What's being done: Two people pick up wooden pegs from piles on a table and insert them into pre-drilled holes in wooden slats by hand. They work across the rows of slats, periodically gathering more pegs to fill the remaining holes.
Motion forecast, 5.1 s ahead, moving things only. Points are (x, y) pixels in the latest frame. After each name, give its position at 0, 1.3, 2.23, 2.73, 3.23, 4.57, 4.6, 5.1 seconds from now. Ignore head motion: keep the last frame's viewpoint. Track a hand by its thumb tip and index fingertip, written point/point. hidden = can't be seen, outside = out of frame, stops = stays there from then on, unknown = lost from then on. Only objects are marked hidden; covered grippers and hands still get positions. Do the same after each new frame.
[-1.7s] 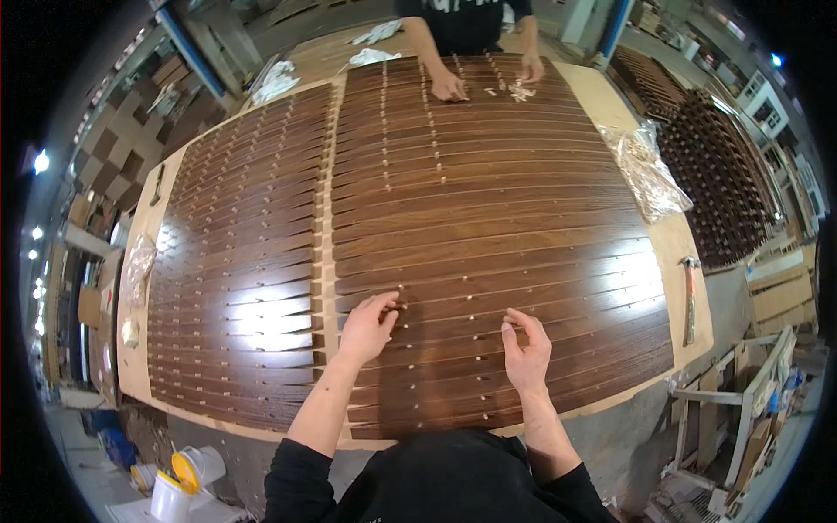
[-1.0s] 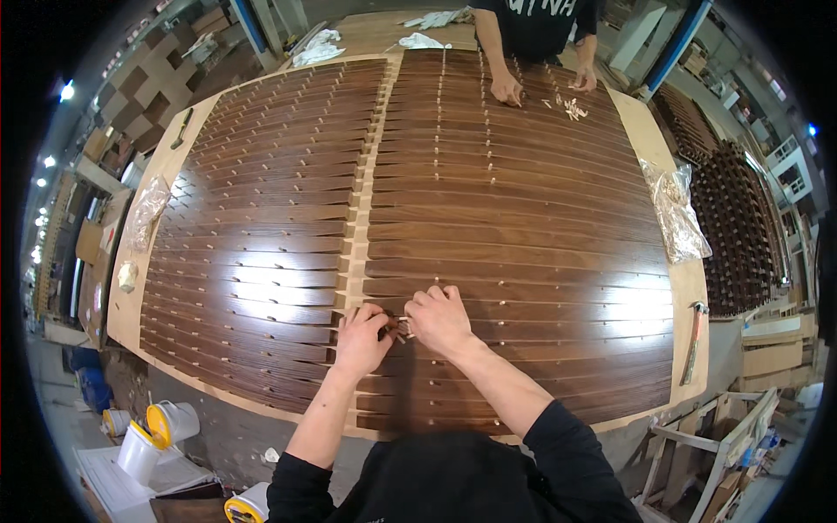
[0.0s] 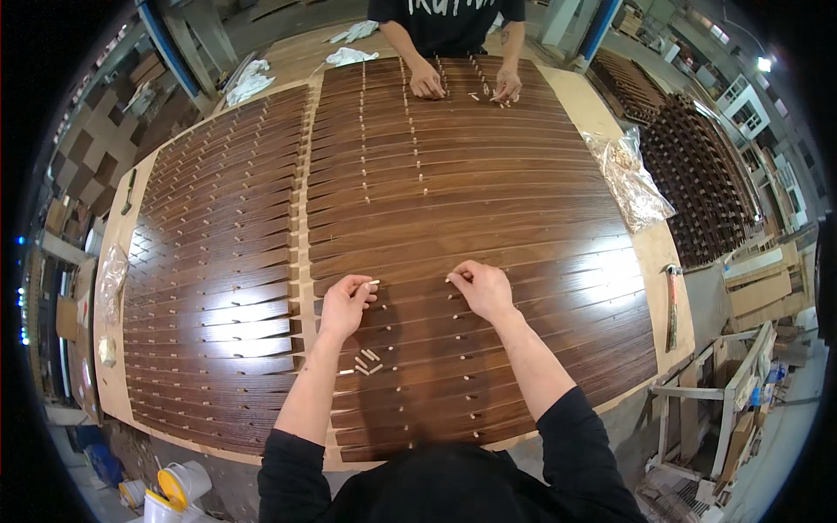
small wooden peg: hidden hidden (381, 342) (445, 256) stops
small wooden peg: hidden hidden hidden (355, 318) (379, 264) stops
left hand: (368, 284)/(371, 283) (342, 335)/(341, 321) (370, 365)/(361, 360) (357, 320)/(350, 319) (379, 264)/(372, 266) (369, 385)/(364, 371) (368, 385)/(364, 372) (364, 402)/(367, 387)
right hand: (454, 275)/(461, 275) (448, 313)/(447, 302) (393, 342)/(396, 337) (447, 257)/(455, 257) (442, 269)/(447, 256) (402, 362)/(398, 355) (401, 361)/(398, 354) (392, 370)/(387, 365)

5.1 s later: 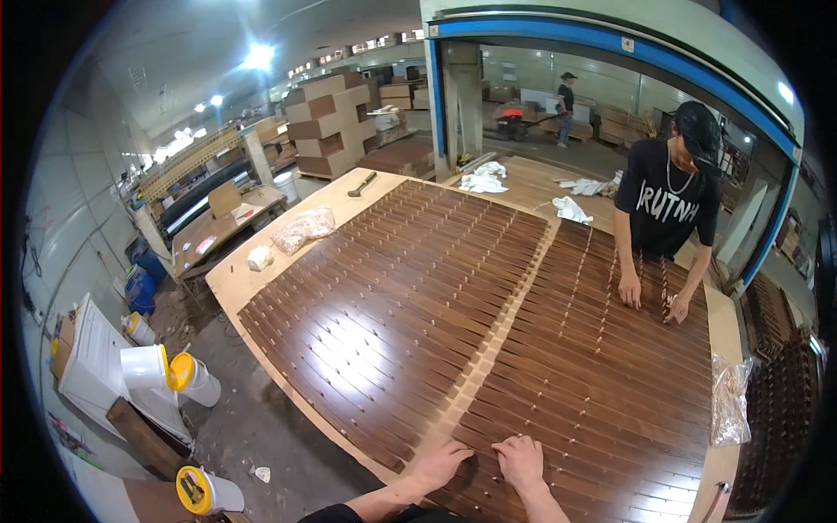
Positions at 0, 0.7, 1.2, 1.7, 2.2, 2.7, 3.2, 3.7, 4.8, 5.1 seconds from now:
small wooden peg: (497, 448) (518, 422) (571, 409) (584, 387) (589, 384) (594, 381) hidden hidden hidden hidden
small wooden peg: hidden hidden (511, 406) (540, 368) (547, 366) hidden hidden hidden hidden hidden
small wooden peg: hidden hidden hidden hidden hidden (559, 383) (586, 378) (585, 393) hidden hidden
left hand: (459, 461)/(472, 453) (509, 425)/(513, 429) (507, 399)/(506, 401) (537, 366)/(528, 371) (542, 373)/(539, 369) (553, 355)/(556, 365) (542, 355)/(552, 367) (441, 400)/(444, 405) (457, 466)/(448, 474) (565, 483)/(571, 476)
right hand: (497, 454)/(496, 448) (519, 431)/(520, 422) (574, 413)/(575, 410) (584, 391)/(588, 391) (582, 394)/(586, 394) (565, 394)/(570, 384) (586, 379)/(587, 375) (590, 382)/(593, 383) outside outside

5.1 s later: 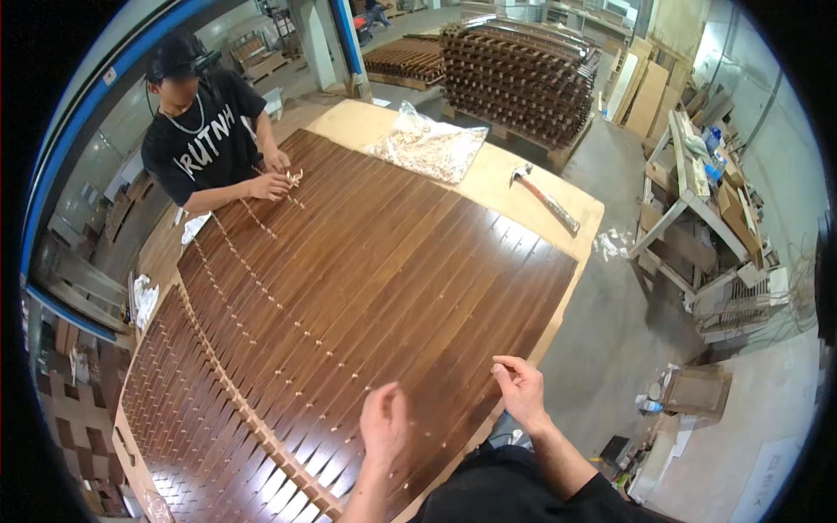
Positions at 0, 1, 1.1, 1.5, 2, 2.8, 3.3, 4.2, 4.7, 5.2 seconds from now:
handful of wooden pegs: hidden hidden hidden hidden (447, 198) (445, 323) stops
small wooden peg: hidden hidden hidden hidden hidden hidden (424, 370) (425, 363) (476, 403) (475, 396)
left hand: (400, 398)/(395, 387) (435, 338)/(419, 323) (437, 329)/(423, 313) (436, 324)/(421, 307) (434, 323)/(419, 310) (422, 359)/(409, 350) (449, 391)/(441, 392) (430, 372)/(427, 371) (478, 406)/(472, 405) (482, 401)/(478, 405)
right hand: (496, 368)/(496, 360) (398, 152)/(396, 155) (410, 148)/(407, 144) (398, 145)/(401, 144) (442, 194)/(439, 193) (444, 302)/(434, 291) (517, 340)/(518, 336) (517, 343)/(520, 339) (511, 345)/(514, 340) (467, 314)/(469, 306)

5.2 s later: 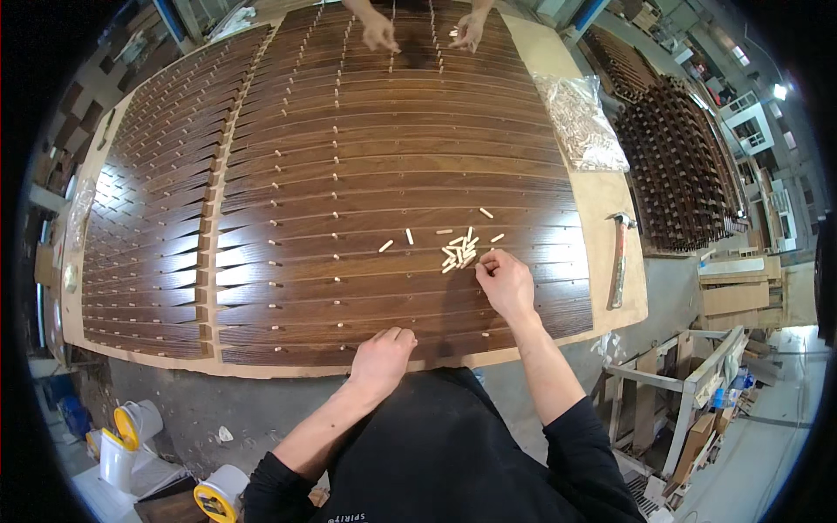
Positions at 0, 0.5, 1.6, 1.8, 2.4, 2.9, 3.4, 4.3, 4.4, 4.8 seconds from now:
small wooden peg: (479, 265) (490, 300) (484, 314) (484, 314) (484, 314) hidden hidden hidden hidden hidden
small wooden peg: (386, 246) (386, 246) (398, 285) (406, 312) (418, 321) (413, 321) (413, 321) hidden hidden hidden
small wooden peg: (497, 238) (497, 238) (497, 238) (496, 235) (486, 285) (474, 293) (479, 291) hidden hidden hidden
small wooden peg: (409, 235) (409, 235) (409, 235) (409, 235) (409, 235) (410, 237) (392, 268) (416, 294) hidden hidden
small wooden peg: hidden hidden hidden hidden hidden hidden (493, 242) (477, 271) (474, 271) hidden
left hand: (413, 347)/(406, 347) (413, 322)/(401, 313) (400, 284)/(392, 282) (406, 313)/(403, 308) (417, 327)/(412, 320) (407, 246)/(412, 236) (399, 268)/(391, 266) (408, 305)/(406, 302) (407, 305)/(407, 299) (446, 278)/(442, 265)
right hand: (478, 267)/(486, 264) (490, 301)/(495, 297) (488, 272)/(493, 265) (492, 249)/(495, 241) (491, 284)/(494, 280) (479, 292)/(481, 288) (496, 250)/(499, 247) (481, 273)/(486, 272) (477, 274)/(482, 272) (466, 259)/(467, 252)

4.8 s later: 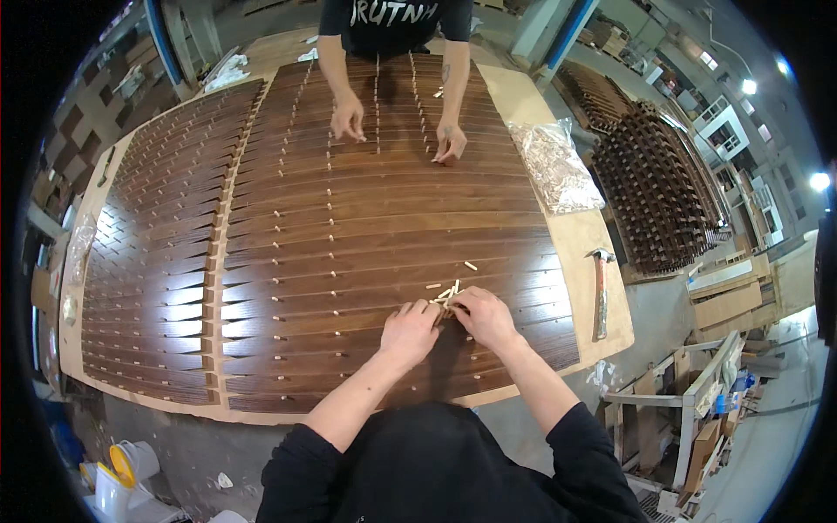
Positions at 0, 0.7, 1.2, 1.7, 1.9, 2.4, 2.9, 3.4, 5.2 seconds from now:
handful of wooden pegs: (447, 295) (434, 275) stops
small wooden peg: hidden (388, 311) (401, 318) (401, 318) (402, 316) (413, 320) hidden hidden hidden
small wooden peg: hidden hidden hidden hidden hidden hidden (404, 270) (393, 303) (393, 285)
left hand: (437, 327)/(432, 316) (388, 312)/(383, 311) (401, 327)/(397, 325) (396, 331)/(394, 328) (398, 332)/(396, 328) (406, 335)/(402, 330) (413, 289)/(409, 287) (393, 305)/(388, 304) (395, 290)/(387, 290)
right hand: (454, 308)/(455, 302) (475, 304)/(477, 296) (463, 303)/(469, 302) (456, 311)/(453, 306) (457, 307)/(455, 303) (435, 308)/(435, 302) (468, 282)/(471, 278) (458, 285)/(463, 284) (451, 249)/(456, 250)

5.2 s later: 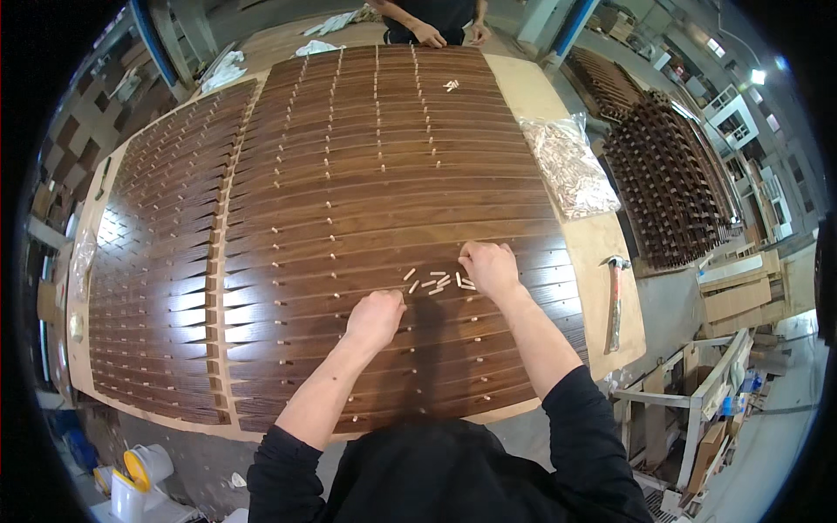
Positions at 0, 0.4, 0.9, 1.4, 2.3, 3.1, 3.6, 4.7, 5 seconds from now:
small wooden peg: (409, 273) (409, 273) (410, 274) (386, 270) (409, 265) hidden hidden hidden hidden
small wooden peg: hidden hidden hidden hidden (467, 283) (463, 244) (452, 239) (459, 244) (459, 244)
small wooden peg: hidden hidden hidden hidden hidden hidden (422, 293) (386, 249) (392, 249)
left hand: (404, 306)/(396, 306) (407, 316)/(402, 310) (411, 279)/(404, 275) (388, 273)/(387, 269) (399, 276)/(398, 275) (422, 292)/(415, 288) (423, 295)/(418, 292) (384, 250)/(380, 247) (392, 252)/(386, 252)
right hand: (464, 261)/(469, 261) (458, 264)/(463, 262) (485, 285)/(485, 279) (418, 282)/(421, 277) (473, 283)/(476, 278) (466, 243)/(467, 237) (456, 243)/(458, 244) (475, 278)/(475, 271) (470, 282)/(473, 278)

